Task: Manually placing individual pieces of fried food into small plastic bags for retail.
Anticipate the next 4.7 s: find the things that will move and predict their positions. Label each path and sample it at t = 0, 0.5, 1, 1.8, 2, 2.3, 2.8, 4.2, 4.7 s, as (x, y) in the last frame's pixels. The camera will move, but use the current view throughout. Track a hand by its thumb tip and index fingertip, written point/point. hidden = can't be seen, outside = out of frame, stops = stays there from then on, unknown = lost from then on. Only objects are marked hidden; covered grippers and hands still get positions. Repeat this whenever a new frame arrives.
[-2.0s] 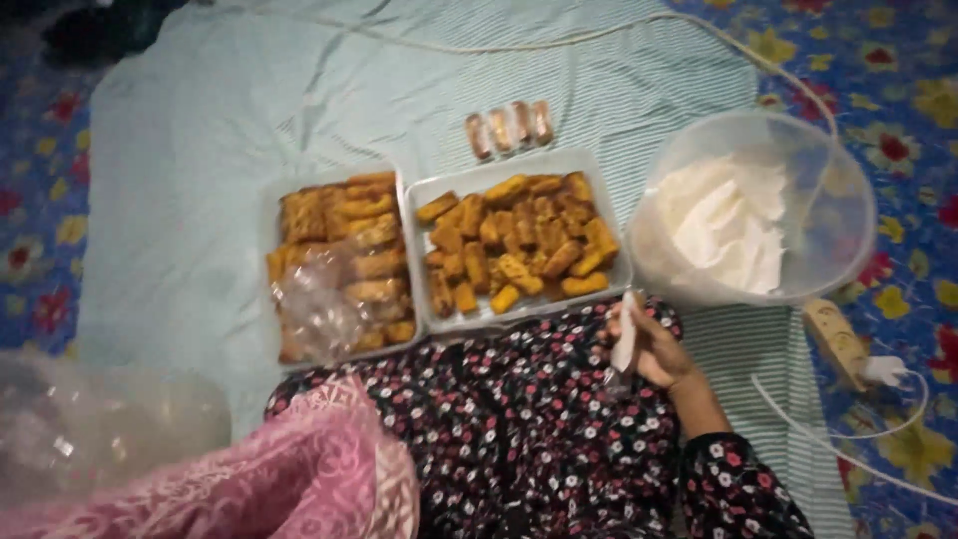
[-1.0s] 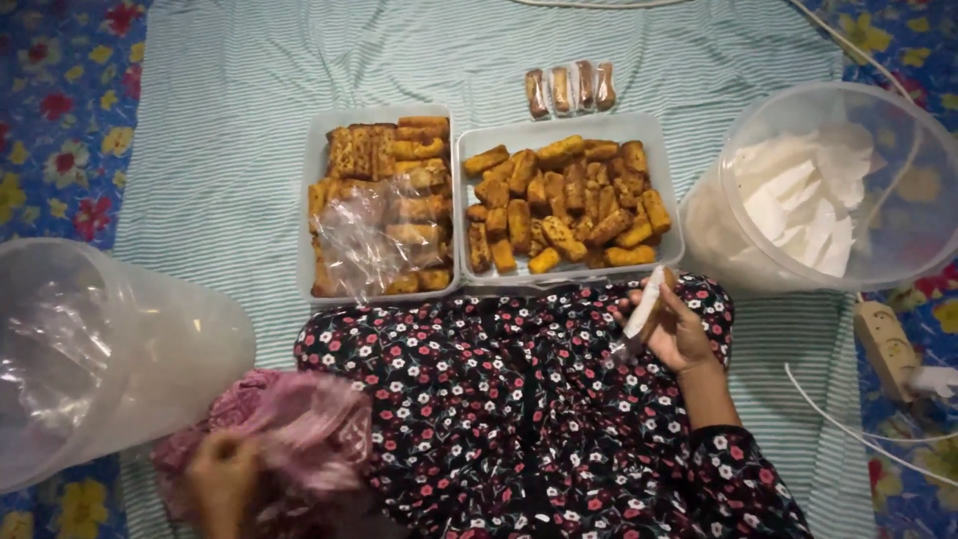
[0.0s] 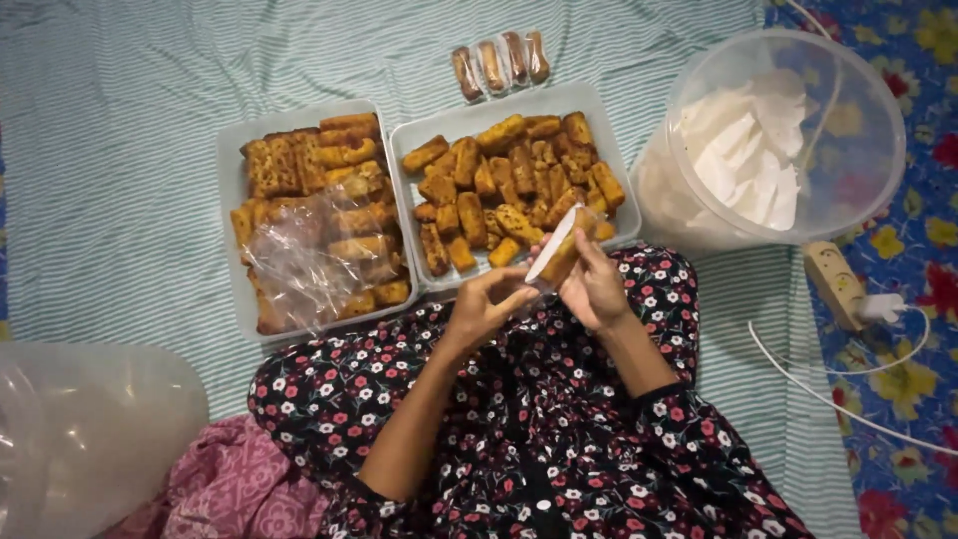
fried snack with paper liner in clear bag: (563, 249) (548, 231) (557, 226) (530, 251) (523, 257) (516, 264) (506, 268) (493, 249) (490, 234)
left hand: (539, 297)/(536, 270) (519, 287)/(519, 276) (491, 281)/(491, 271) (490, 283)/(509, 286) (491, 281)/(504, 279) (493, 281)/(503, 280) (492, 285)/(490, 280) (492, 281)/(477, 257) (486, 268)/(457, 241)
right hand: (583, 229)/(550, 230) (564, 213)/(547, 213) (573, 210)/(557, 208) (545, 240)/(525, 236) (535, 243)/(513, 242) (521, 255)/(515, 229) (507, 256)/(499, 247) (497, 272)/(502, 256) (479, 248)/(485, 241)

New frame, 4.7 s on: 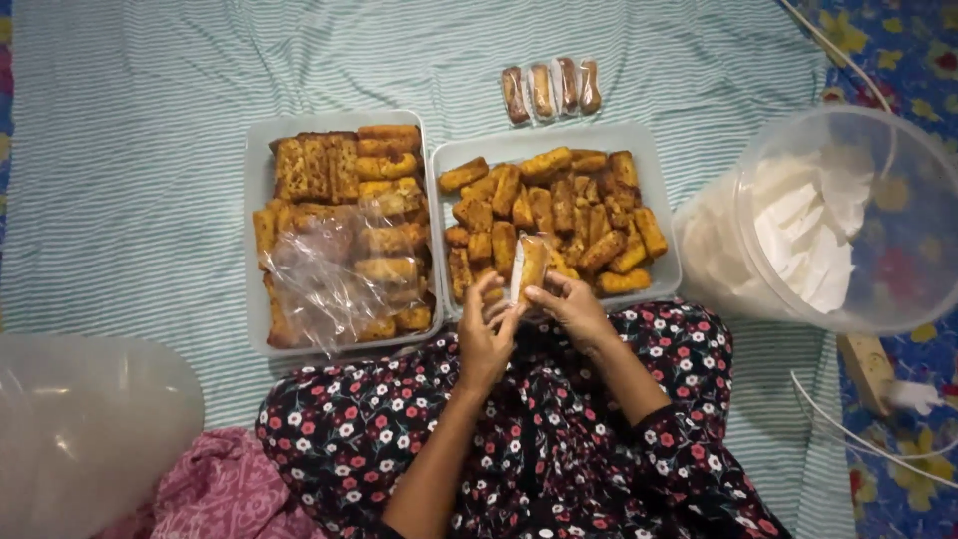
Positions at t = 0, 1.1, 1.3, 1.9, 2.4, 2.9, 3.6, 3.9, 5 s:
fried snack with paper liner in clear bag: (530, 271) (488, 98) stops
small clear plastic bag: hidden hidden hidden hidden hidden hidden (318, 258) (315, 249) (444, 302)
left hand: (522, 307)/(494, 273) (519, 297)/(520, 287) (518, 295)/(520, 287) (518, 295)/(521, 287) (522, 300)/(522, 294) (466, 288)/(466, 281) (324, 271)/(288, 257) (307, 265)/(301, 270) (439, 285)/(439, 294)
right hand: (518, 286)/(523, 276) (494, 108)/(499, 110) (497, 106)/(501, 83) (494, 122)/(485, 97) (522, 130)/(519, 111) (619, 309)/(605, 292) (634, 300)/(614, 283) (633, 301)/(614, 284) (441, 311)/(445, 279)

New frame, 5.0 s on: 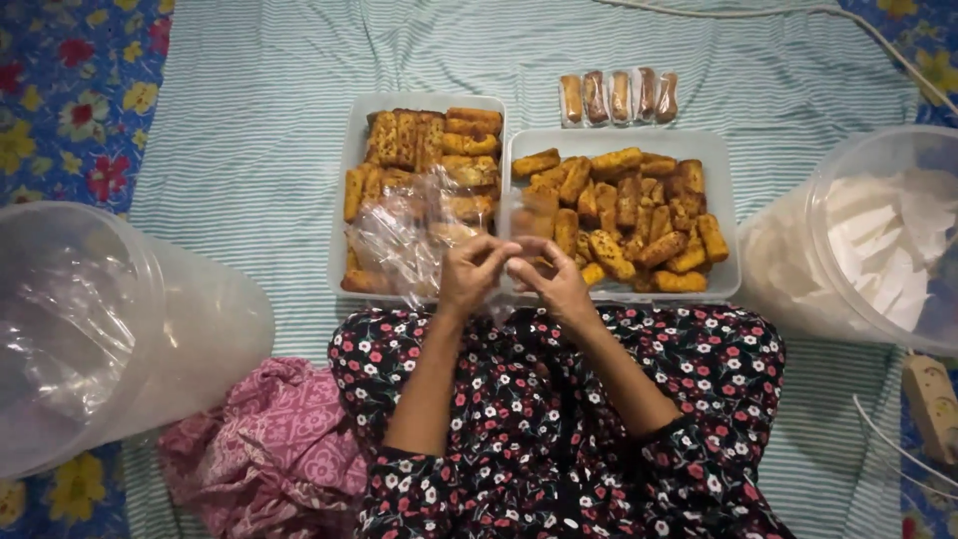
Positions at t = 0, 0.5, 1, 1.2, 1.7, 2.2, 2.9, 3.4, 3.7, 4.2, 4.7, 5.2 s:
small clear plastic bag: (512, 262) (527, 262) (531, 259) (531, 258) (531, 252) (533, 251) (543, 243) (531, 270) (528, 273) (546, 254) (549, 259) (558, 271)
left hand: (510, 246)/(508, 254) (521, 246)/(526, 256) (522, 246)/(521, 256) (516, 241)/(519, 247) (514, 238)/(515, 243) (516, 236)/(515, 245) (522, 242)/(518, 258) (521, 246)/(521, 245) (517, 240)/(519, 250) (534, 270)/(533, 256) (522, 249)/(512, 248) (530, 260)/(515, 262)
right hand: (509, 267)/(515, 242) (543, 239)/(536, 229) (551, 242)/(547, 234) (548, 243)/(548, 234) (524, 272)/(529, 274) (514, 269)/(516, 261) (565, 231)/(564, 233) (544, 249)/(548, 255) (547, 245)/(547, 231) (585, 235)/(579, 235) (599, 266)/(596, 263) (605, 284)/(599, 280)

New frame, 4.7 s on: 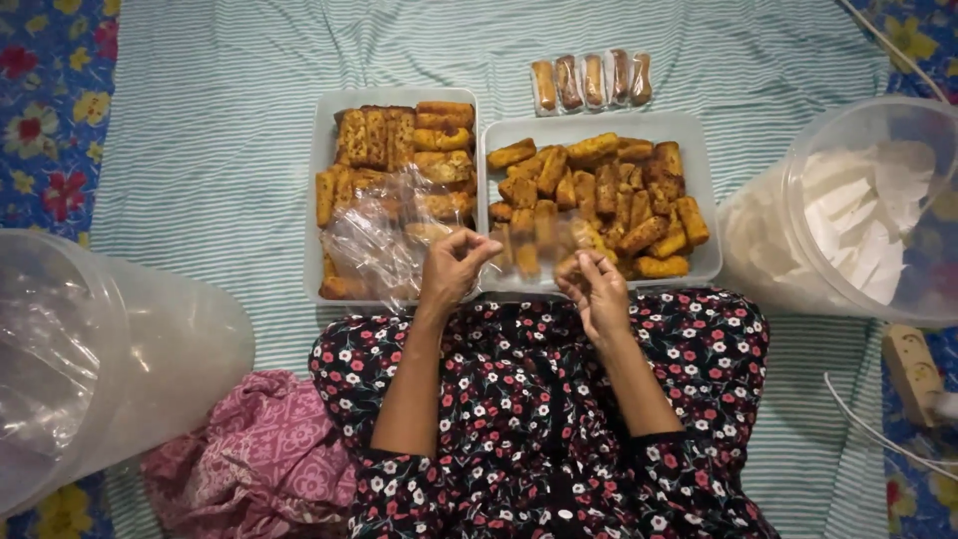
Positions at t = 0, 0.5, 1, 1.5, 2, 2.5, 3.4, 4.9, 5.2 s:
small clear plastic bag: (531, 255) (542, 265) (528, 269) (525, 261) (529, 286) (540, 315) (552, 329) (553, 324) (538, 317)
left hand: (503, 247)/(493, 246) (512, 258)/(497, 260) (496, 244)/(487, 233) (489, 236)/(482, 226) (532, 270)/(525, 259) (531, 295)/(540, 237) (542, 273)/(540, 289) (535, 275)/(535, 270) (544, 285)/(542, 277)
right hand: (583, 257)/(580, 254) (590, 275)/(585, 272) (575, 294)/(574, 285) (559, 279)/(563, 274) (544, 281)/(545, 272) (552, 284)/(551, 293) (549, 270)/(546, 261) (559, 262)/(552, 241) (549, 269)/(553, 255)

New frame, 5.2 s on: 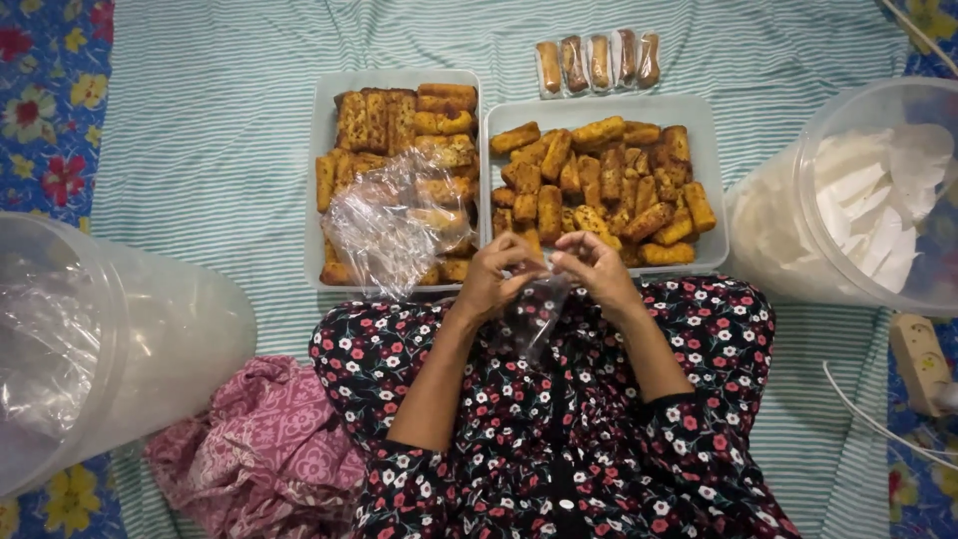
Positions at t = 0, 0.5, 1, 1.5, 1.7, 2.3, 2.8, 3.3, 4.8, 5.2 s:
small clear plastic bag: (539, 304) (551, 296) (545, 285) (547, 281) (550, 277) (537, 263) (567, 244) (430, 207) hidden hidden
white oval paper liner: hidden hidden hidden hidden hidden hidden hidden (874, 207) (536, 253) (515, 243)
left hand: (545, 272)/(543, 264) (552, 278)/(545, 271) (544, 276)/(534, 272) (552, 310)/(550, 280) (556, 301)/(548, 280) (529, 243)/(525, 241) (533, 272)/(538, 264) (426, 240)/(436, 215) (505, 238)/(546, 225) (478, 230)/(524, 216)
right hand: (551, 255)/(555, 241) (563, 242)/(570, 233) (547, 263)/(548, 253) (560, 273)/(558, 264) (565, 265)/(563, 261) (547, 314)/(547, 327) (612, 259)/(640, 230) (887, 201)/(888, 192) (555, 273)/(565, 263) (647, 212)/(654, 208)

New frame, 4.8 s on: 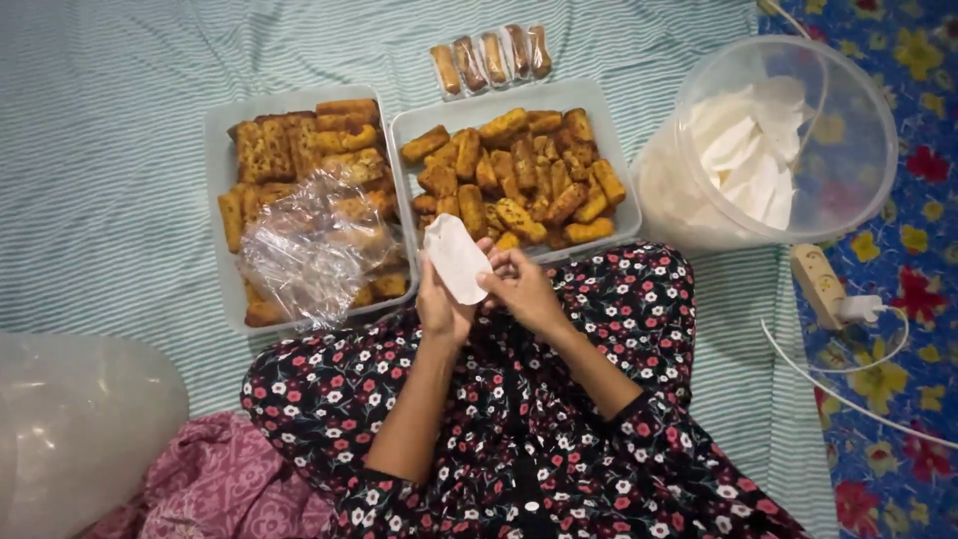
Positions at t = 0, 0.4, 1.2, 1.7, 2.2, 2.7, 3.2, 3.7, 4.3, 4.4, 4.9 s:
white oval paper liner: (457, 259) (433, 253) (440, 249) (440, 246) (441, 241) (441, 247) (440, 254) (447, 253) (474, 273) (477, 277) (480, 282)
golden fried snack stick: hidden (580, 148) (583, 149) (579, 145) (579, 137) (470, 232) (449, 244) (448, 251) (470, 271) (473, 276) (478, 282)
left hand: (423, 250)/(462, 229) (395, 247)/(439, 225) (405, 244)/(449, 228) (406, 242)/(451, 226) (409, 238)/(440, 215) (414, 245)/(433, 227) (418, 249)/(438, 232) (438, 256)/(444, 237) (492, 298)/(480, 259) (494, 307)/(483, 266) (497, 308)/(480, 269)
right hand: (478, 275)/(488, 263) (555, 200)/(561, 195) (568, 162)/(579, 146) (565, 165)/(578, 144) (566, 134)/(588, 116) (455, 245)/(470, 215) (438, 262)/(464, 235) (447, 265)/(462, 239) (487, 245)/(478, 232) (487, 248)/(480, 237) (491, 245)/(490, 247)

